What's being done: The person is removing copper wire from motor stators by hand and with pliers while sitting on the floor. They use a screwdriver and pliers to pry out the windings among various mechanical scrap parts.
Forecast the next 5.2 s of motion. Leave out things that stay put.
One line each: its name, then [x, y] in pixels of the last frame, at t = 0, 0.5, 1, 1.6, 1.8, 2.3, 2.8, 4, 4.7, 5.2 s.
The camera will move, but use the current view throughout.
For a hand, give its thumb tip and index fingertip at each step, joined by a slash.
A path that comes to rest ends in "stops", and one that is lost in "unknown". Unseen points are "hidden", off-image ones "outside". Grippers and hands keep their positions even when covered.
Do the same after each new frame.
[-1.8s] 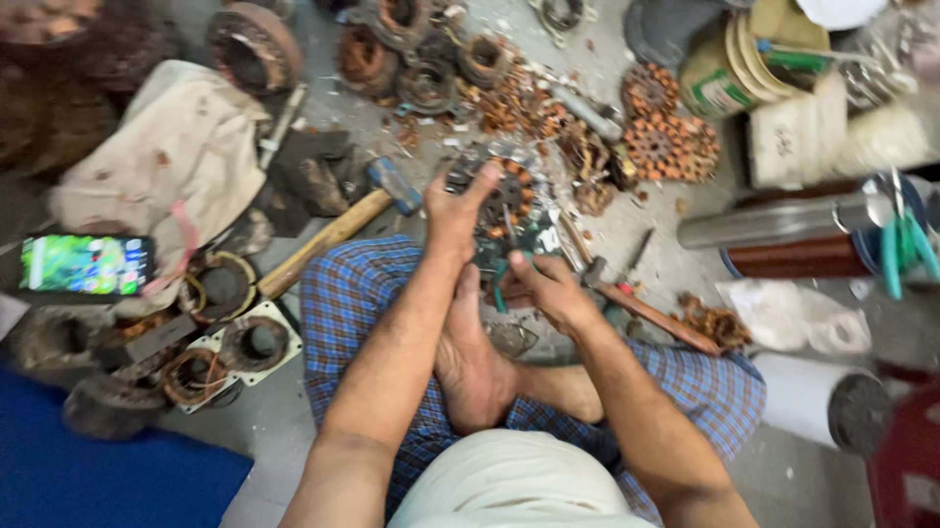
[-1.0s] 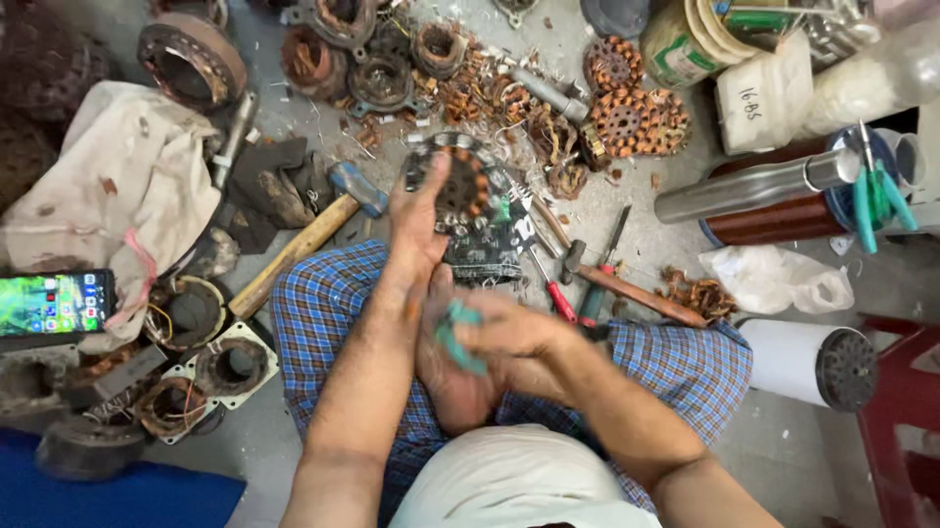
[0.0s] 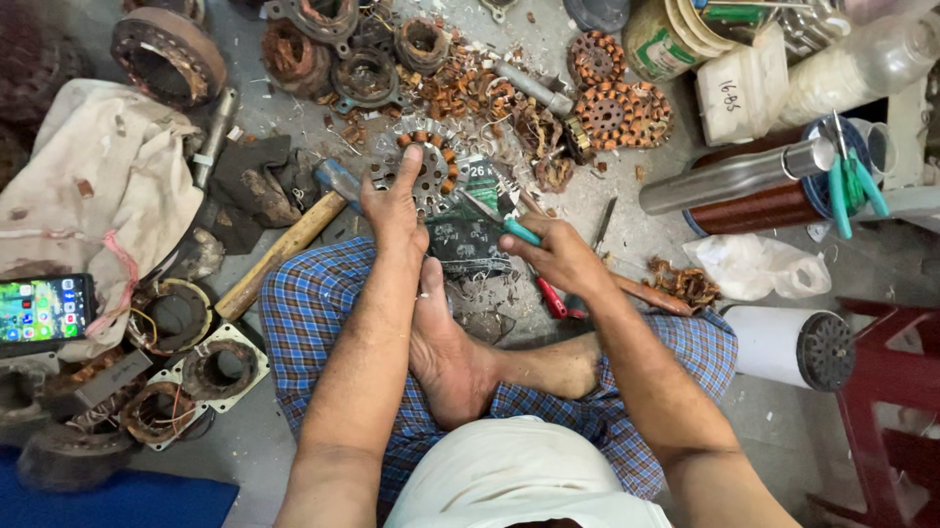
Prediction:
round grey stator with white slot liners: [414, 166] [423, 171] [439, 178] [418, 157] [409, 168] [424, 167] [432, 171] [457, 185] [443, 177] [460, 186]
teal-handled pliers: [505, 223] [513, 224] [496, 228] [535, 136] [530, 125] [512, 225] [493, 246] [493, 260] [489, 242] [488, 259]
left hand: [416, 153]/[385, 148] [424, 154]/[388, 146] [440, 159]/[413, 143] [423, 166]/[394, 151] [420, 169]/[399, 154] [426, 160]/[408, 150] [434, 164]/[419, 146] [461, 179]/[451, 160] [456, 168]/[430, 163] [477, 185]/[444, 160]
right hand: [499, 244]/[512, 249] [506, 244]/[524, 257] [488, 244]/[505, 263] [530, 166]/[530, 159] [541, 139]/[544, 142] [507, 243]/[519, 254] [490, 246]/[492, 277] [505, 259]/[493, 282] [478, 254]/[495, 251] [480, 276]/[501, 268]

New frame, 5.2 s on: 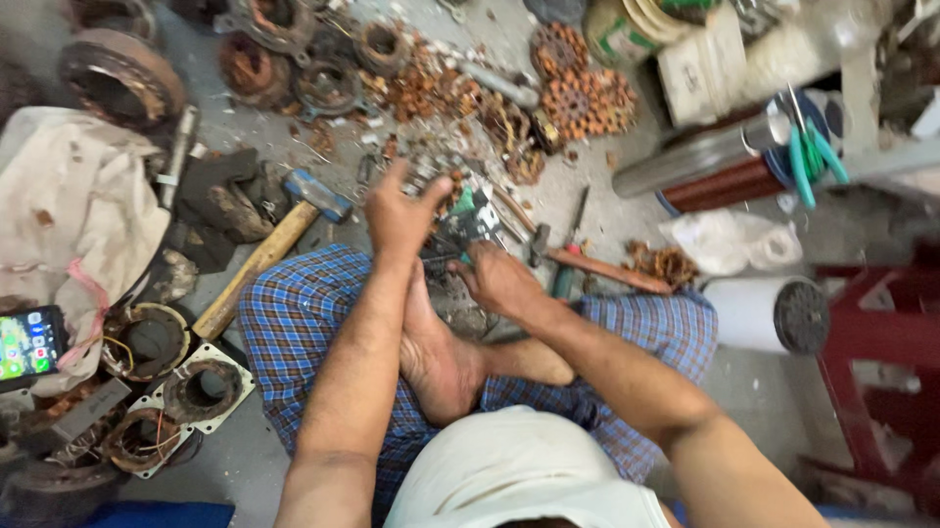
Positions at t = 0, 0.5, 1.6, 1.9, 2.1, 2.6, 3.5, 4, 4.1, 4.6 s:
round grey stator with white slot liners: [426, 185] [374, 162] [396, 170] [403, 168] [406, 171] [379, 160] [384, 171] [400, 174] [407, 173] [429, 190]
teal-handled pliers: [463, 255] [489, 111] [451, 228] [449, 226] [452, 245] [500, 130] [476, 217] [471, 227] [462, 250] [461, 258]
left hand: [443, 182]/[408, 160] [376, 165]/[357, 150] [395, 160]/[378, 146] [397, 163]/[386, 153] [430, 174]/[403, 158] [382, 165]/[365, 154] [382, 157]/[359, 146] [395, 161]/[371, 149] [402, 165]/[388, 143] [423, 181]/[410, 152]
right hand: [456, 272]/[476, 263] [503, 142]/[499, 128] [449, 231]/[455, 255] [473, 224]/[462, 254] [440, 264]/[461, 269] [502, 162]/[499, 146] [471, 234]/[488, 244] [466, 234]/[474, 261] [480, 239]/[480, 274] [485, 246]/[480, 294]

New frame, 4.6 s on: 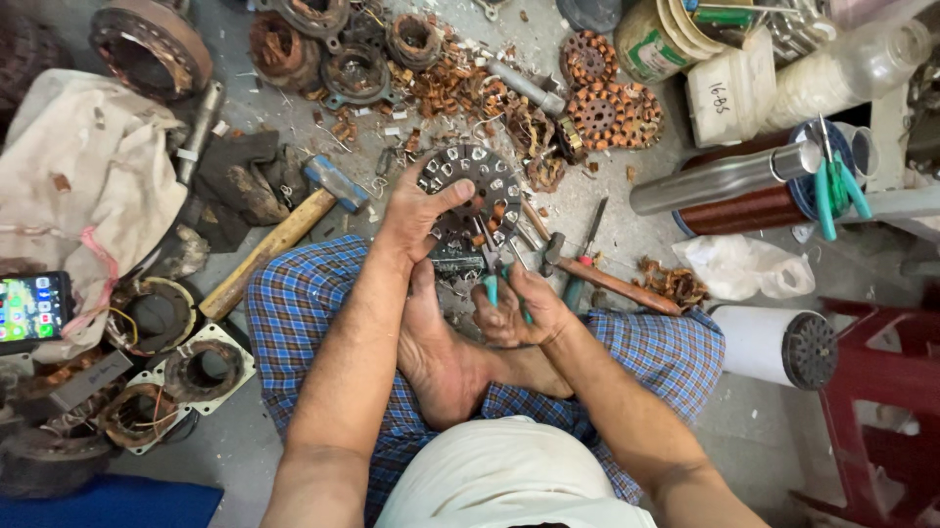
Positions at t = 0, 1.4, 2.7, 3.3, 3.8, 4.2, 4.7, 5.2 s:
round grey stator with white slot liners: [467, 195] [478, 212] [470, 200] [429, 176] [430, 164] [437, 166] [440, 169] [448, 169]
teal-handled pliers: [493, 268] [496, 290] [499, 262] [541, 233] [529, 178] [524, 223] [524, 224] [518, 228]
left hand: [465, 186]/[451, 153] [480, 203]/[470, 177] [478, 189]/[461, 165] [430, 166]/[412, 152] [434, 165]/[416, 146] [440, 168]/[423, 147] [443, 167]/[415, 147] [450, 167]/[423, 145]
right hand: [519, 259]/[509, 308] [510, 282]/[509, 324] [489, 267]/[491, 292] [537, 249]/[533, 242] [525, 204]/[531, 215] [518, 240]/[532, 238] [521, 245]/[537, 249] [511, 243]/[536, 252]

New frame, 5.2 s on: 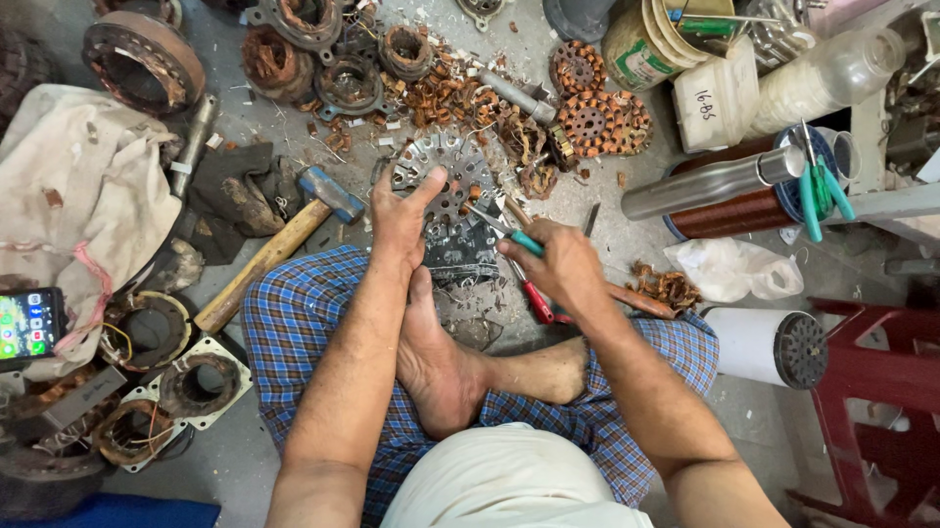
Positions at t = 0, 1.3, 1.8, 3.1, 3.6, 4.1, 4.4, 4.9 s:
round grey stator with white slot liners: [439, 176] [422, 168] [418, 167] [452, 186] [428, 185] [403, 165] [379, 176] [292, 298]
teal-handled pliers: [510, 233] [544, 163] [500, 229] [487, 249] [467, 264] [539, 117] [500, 172] [477, 226]
left hand: [441, 174]/[413, 153] [421, 172]/[395, 155] [417, 163]/[403, 152] [455, 184]/[436, 149] [454, 181]/[426, 160] [404, 169]/[370, 148] [376, 152]/[361, 146] [271, 284]/[240, 265]
right hand: [503, 247]/[527, 256] [542, 181]/[540, 178] [502, 245]/[510, 254] [502, 247]/[488, 272] [480, 281]/[488, 274] [545, 149]/[543, 134] [497, 190]/[508, 169] [476, 244]/[485, 232]

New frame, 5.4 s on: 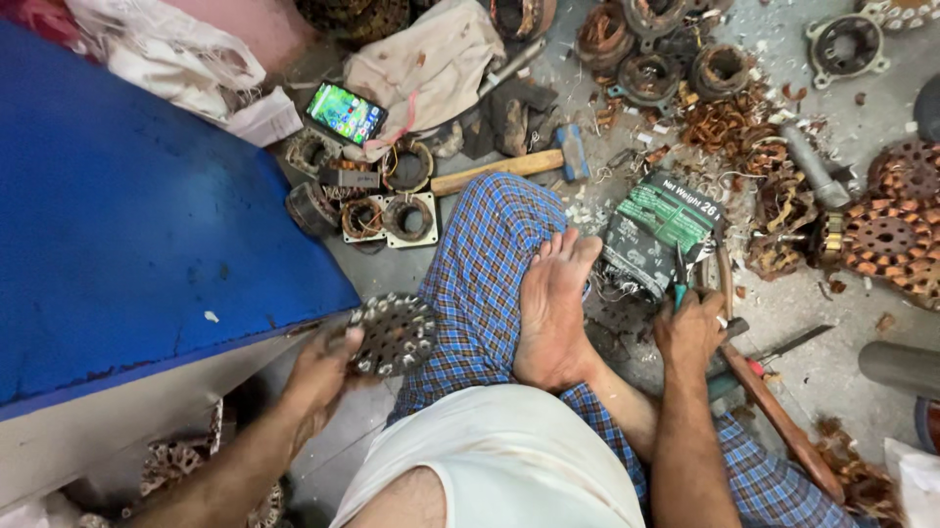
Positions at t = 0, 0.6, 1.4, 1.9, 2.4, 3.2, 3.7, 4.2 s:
round grey stator with white slot liners: [391, 334] [323, 385] hidden hidden hidden hidden hidden hidden
teal-handled pliers: [681, 285] [679, 274] [678, 278] [679, 271] [668, 285] [782, 323] [769, 317] [769, 317]
round brown stator with copper windings: hidden outside outside outside outside [702, 248] [673, 200] [679, 200]
dark steel snips: [718, 274] [718, 274] [718, 274] [718, 274] [718, 274] [718, 274] [757, 308] [729, 195]
black and green printed packet: [660, 233] [660, 233] [660, 233] [660, 233] [660, 233] [660, 233] [660, 233] [745, 130]
left hand: [355, 335]/[359, 325] [312, 405]/[289, 392] outside outside outside [689, 250]/[694, 225] [655, 191]/[637, 172] [662, 216]/[665, 193]
right hand: [665, 300]/[682, 296] [667, 289]/[684, 283] [665, 297]/[689, 281] [663, 296]/[689, 277] [657, 302]/[684, 289] [713, 327]/[745, 324] [718, 304]/[709, 325] [710, 203]/[692, 203]

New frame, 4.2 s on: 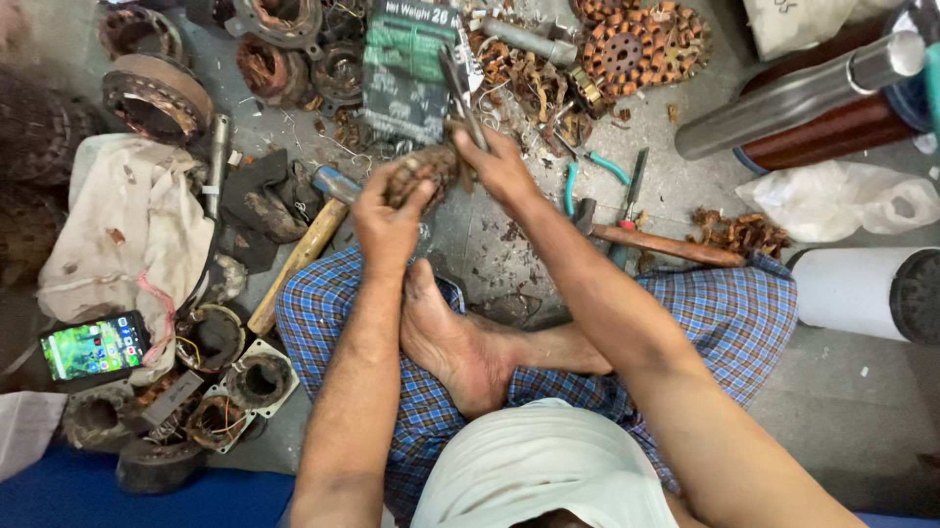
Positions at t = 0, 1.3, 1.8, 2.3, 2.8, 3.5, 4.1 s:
round brown stator with copper windings: [421, 175] [454, 192] [451, 183] stops
dark steel snips: [464, 114] [491, 227] [495, 217] stops
black and green printed packet: [413, 70] [426, 100] stops
left hand: [430, 185]/[413, 165] [460, 210]/[454, 173] [455, 205]/[450, 164] [449, 199]/[447, 163] [454, 205]/[451, 166] [446, 199]/[445, 160] [449, 204]/[449, 158]
right hand: [457, 132]/[450, 136] [478, 263]/[496, 234] [483, 237]/[504, 223] [500, 243]/[514, 252] [500, 238]/[500, 232] [487, 234]/[509, 219] [500, 237]/[518, 242]

